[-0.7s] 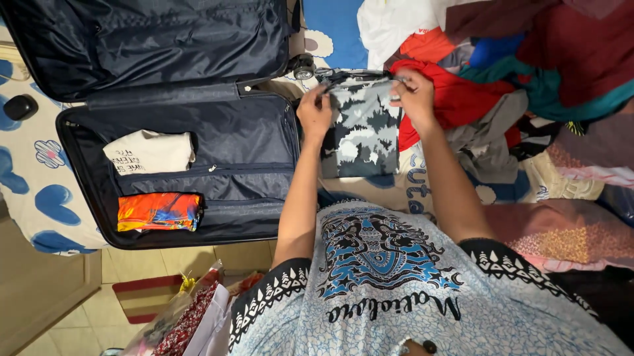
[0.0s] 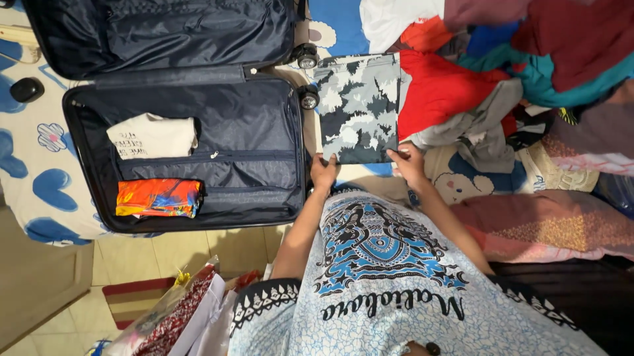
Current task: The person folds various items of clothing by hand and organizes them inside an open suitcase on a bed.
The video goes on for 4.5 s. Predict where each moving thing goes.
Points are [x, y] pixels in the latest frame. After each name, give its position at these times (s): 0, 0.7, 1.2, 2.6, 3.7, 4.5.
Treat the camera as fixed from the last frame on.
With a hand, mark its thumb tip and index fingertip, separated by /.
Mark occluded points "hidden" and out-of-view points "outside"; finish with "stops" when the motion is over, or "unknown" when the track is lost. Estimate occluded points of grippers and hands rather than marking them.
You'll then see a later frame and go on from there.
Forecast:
grey camouflage garment: [359, 109] [357, 111] [357, 113] [360, 163] [288, 184] [259, 191]
left hand: [334, 156]/[324, 155] [332, 153]/[332, 153] [333, 157]/[333, 147] [339, 158]/[317, 152] [252, 178]/[252, 175] [247, 193]/[239, 172]
right hand: [389, 152]/[395, 151] [387, 147]/[388, 148] [396, 153]/[391, 144] [381, 159]/[398, 156] [324, 180]/[324, 172] [284, 195]/[282, 167]

